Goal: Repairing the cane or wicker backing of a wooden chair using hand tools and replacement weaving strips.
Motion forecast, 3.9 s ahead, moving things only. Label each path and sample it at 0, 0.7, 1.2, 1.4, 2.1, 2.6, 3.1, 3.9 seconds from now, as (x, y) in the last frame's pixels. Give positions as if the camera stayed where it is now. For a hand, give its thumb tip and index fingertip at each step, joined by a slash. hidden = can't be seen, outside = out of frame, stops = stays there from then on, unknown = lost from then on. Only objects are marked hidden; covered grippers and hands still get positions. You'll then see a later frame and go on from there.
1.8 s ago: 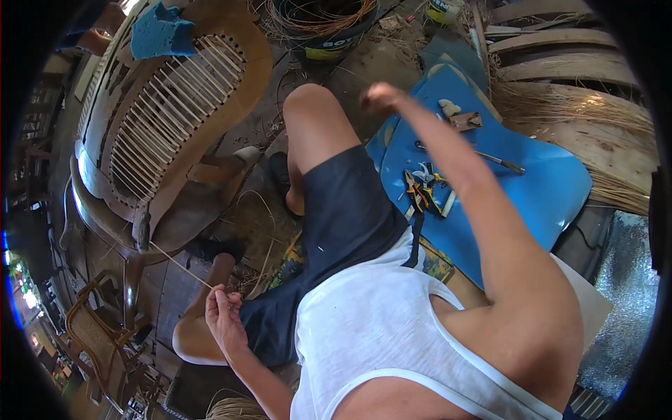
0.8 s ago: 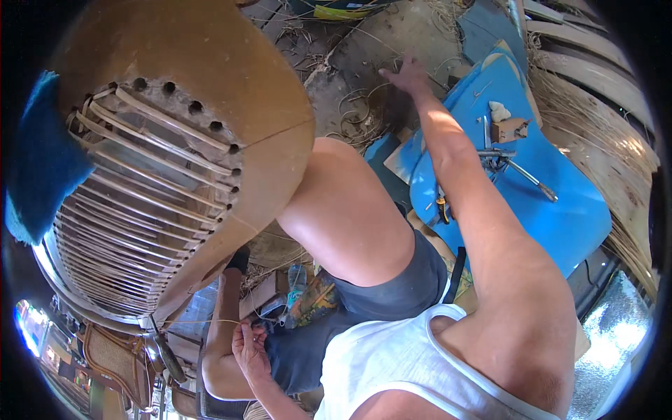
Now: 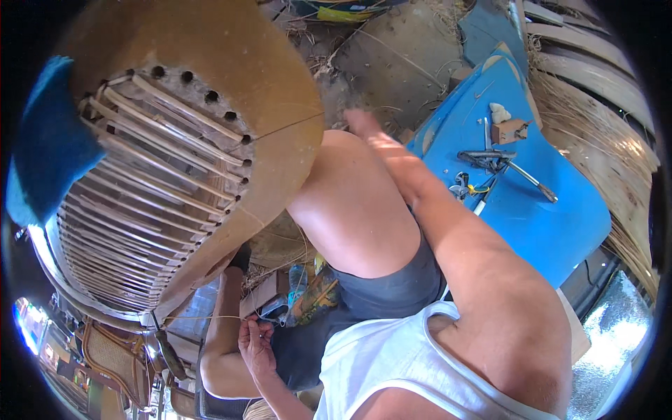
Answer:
long loose rattan strip: (208, 317) (209, 285) (221, 302) (255, 305) (329, 289) (341, 293) (331, 369) (268, 353)
left hand: (250, 323)/(254, 318) (254, 302)/(258, 298) (267, 318)/(266, 309) (288, 329)/(288, 312) (320, 336)/(324, 327) (319, 320)/(318, 313) (298, 324)/(286, 312) (243, 356)/(241, 356)
right hand: (349, 121)/(347, 118) (349, 169)/(346, 161) unknown

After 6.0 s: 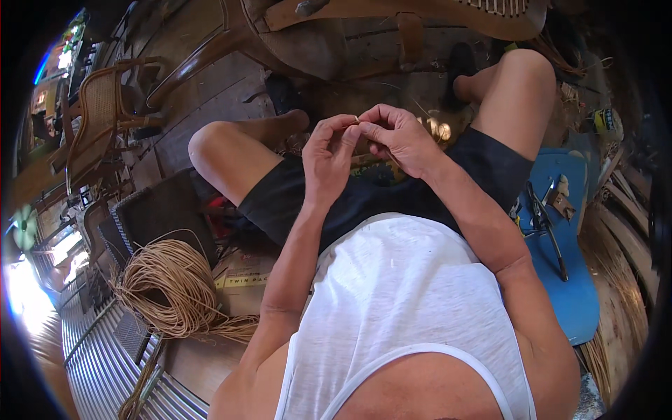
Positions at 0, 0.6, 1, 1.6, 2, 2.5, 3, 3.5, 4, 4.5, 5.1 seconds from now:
long loose rattan strip: (358, 119) (357, 115) (361, 113) (393, 97) (388, 104) (377, 101) (418, 63) (385, 45) (379, 51) (401, 74) (399, 75)
woven rattan strip with short tail: outside outside outside outside outside outside (393, 24) (380, 32) (347, 13) (350, 24) (347, 25)
left hand: (354, 128)/(352, 123) (347, 115)/(347, 115) (350, 112)/(350, 112) (276, 64)/(279, 63) outside outside (374, 14)/(377, 14) (384, 25)/(388, 16) (373, 31)/(379, 38) (379, 42)/(385, 42) (373, 43)/(382, 43)
right hand: (361, 125)/(360, 124) (368, 118)/(366, 116) (370, 117)/(366, 116) (395, 100)/(395, 102) (391, 107)/(392, 109) (383, 104)/(383, 107) (425, 70)/(420, 67) (387, 49)/(385, 51) (384, 52)/(380, 53) (400, 69)/(399, 64) (394, 65)/(391, 57)

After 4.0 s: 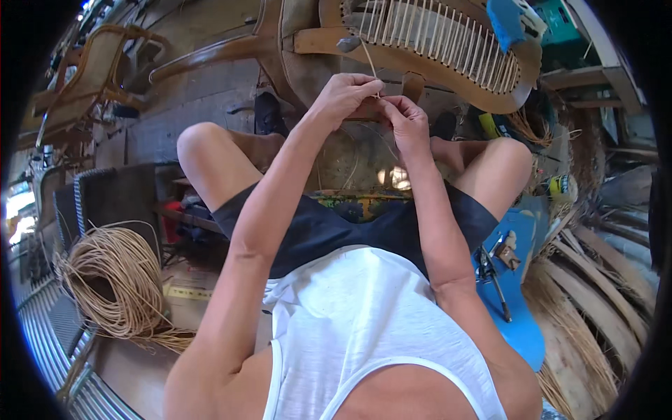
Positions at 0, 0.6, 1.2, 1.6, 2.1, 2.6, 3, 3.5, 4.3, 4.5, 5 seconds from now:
long loose rattan strip: (379, 100) (391, 124) (390, 125) (389, 127) (377, 116) (376, 110) (374, 117) (374, 109) (367, 104) (365, 105) (372, 110)
woven rattan strip with short tail: (370, 60) (371, 70) (369, 70) (365, 71) (364, 69) (366, 67) (365, 69) stops
left hand: (381, 81)/(382, 88) (383, 92)/(386, 92) (378, 91)/(383, 93) (373, 93)/(378, 94) (372, 94)/(376, 94) (373, 94)/(375, 93) (371, 96)/(370, 92) (363, 103)/(366, 101) (357, 90)/(357, 93) (359, 92)/(358, 93) (362, 92)/(362, 92)
right hand: (383, 102)/(379, 101) (391, 119)/(391, 114) (388, 115)/(387, 107) (383, 114)/(389, 100) (384, 116)/(387, 109) (373, 112)/(373, 112) (377, 108)/(376, 110) (372, 109)/(373, 110) (370, 111)/(372, 110) (370, 110)/(372, 111) (374, 112)/(378, 112)

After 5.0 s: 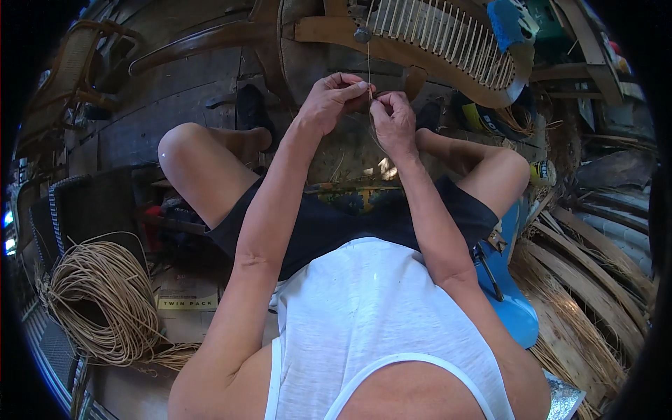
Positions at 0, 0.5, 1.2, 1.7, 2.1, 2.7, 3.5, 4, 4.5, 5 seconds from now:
long loose rattan strip: (372, 101) (376, 96) (376, 102) (364, 96) (362, 91) (365, 93) (364, 88) (361, 82) (366, 98) (363, 86)
left hand: (364, 83)/(363, 83) (371, 81)/(363, 76) (364, 79)/(365, 81) (359, 74)/(354, 78) (353, 72)/(353, 75) (361, 74)/(356, 74) (361, 77)/(367, 87) (367, 81)/(371, 86) (364, 89)/(366, 90) (360, 93)/(361, 89)
right hand: (374, 103)/(378, 103) (375, 96)/(371, 98) (371, 97)/(367, 99) (368, 100)/(366, 96) (369, 96)/(368, 92) (366, 98)/(368, 100) (364, 100)/(362, 100) (363, 102)/(360, 95) (371, 105)/(368, 104) (372, 93)/(367, 94)

